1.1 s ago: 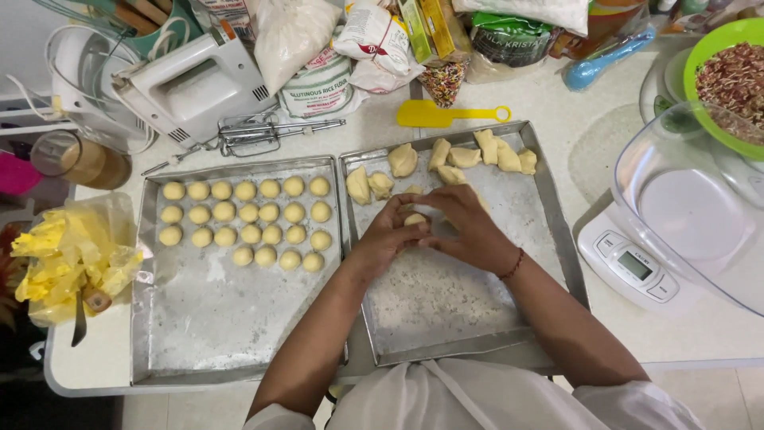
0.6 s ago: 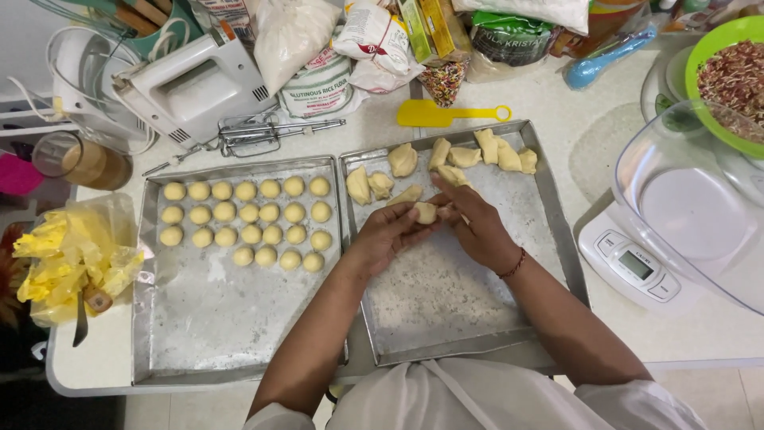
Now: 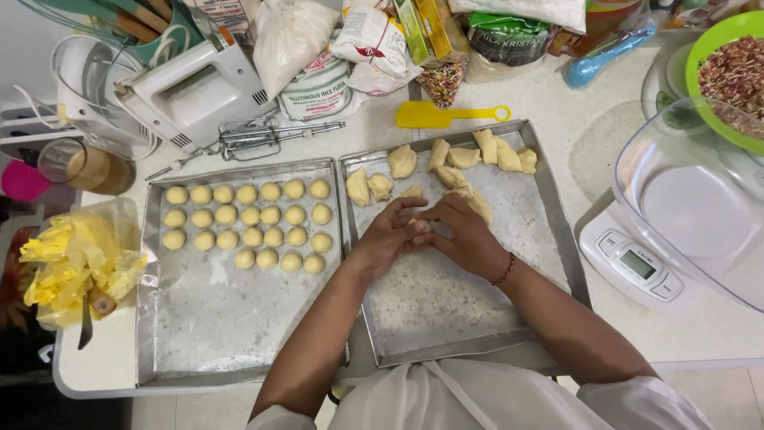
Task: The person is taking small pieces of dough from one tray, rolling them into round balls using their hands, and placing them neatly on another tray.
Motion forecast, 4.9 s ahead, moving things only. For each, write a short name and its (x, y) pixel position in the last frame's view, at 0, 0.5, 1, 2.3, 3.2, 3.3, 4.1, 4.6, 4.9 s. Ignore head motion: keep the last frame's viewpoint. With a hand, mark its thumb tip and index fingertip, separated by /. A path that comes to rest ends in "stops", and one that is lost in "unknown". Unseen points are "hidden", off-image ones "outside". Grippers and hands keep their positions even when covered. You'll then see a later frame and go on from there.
left hand: (423, 224)/(427, 207) (416, 210)/(432, 208) (421, 215)/(437, 205) (420, 224)/(415, 191) (420, 213)/(430, 206) (416, 209)/(423, 200) (431, 223)/(430, 202) (430, 226)/(426, 197) (425, 218)/(425, 196)
right hand: (422, 235)/(418, 214) (425, 223)/(426, 218) (432, 222)/(429, 214) (420, 229)/(416, 213) (443, 206)/(433, 202) (446, 201)/(436, 188) (432, 212)/(434, 204) (431, 210)/(427, 203) (437, 206)/(431, 190)

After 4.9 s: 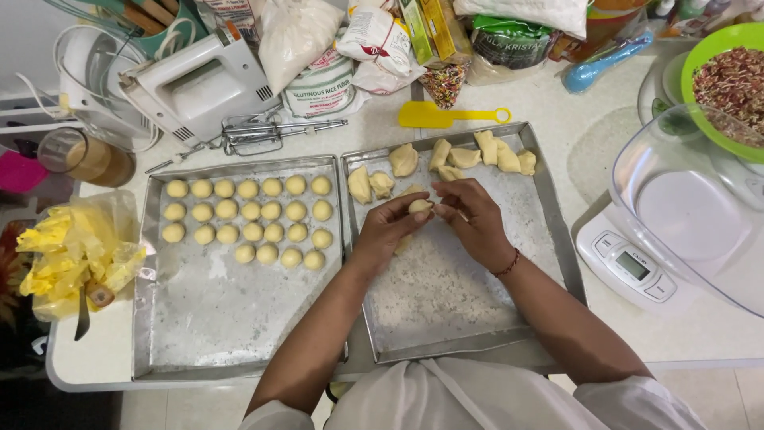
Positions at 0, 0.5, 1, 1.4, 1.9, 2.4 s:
small pale yellow dough ball: (419, 208) (415, 211) (413, 214) (403, 210) (424, 210) (428, 215)
left hand: (428, 215)/(428, 194) (427, 212)/(427, 193) (427, 215)/(423, 195) (415, 212)/(408, 189) (424, 212)/(425, 202) (433, 218)/(435, 205)
right hand: (440, 204)/(435, 188) (433, 209)/(425, 192) (433, 213)/(428, 208) (458, 192)/(447, 197) (471, 197)/(479, 188) (435, 213)/(431, 197)

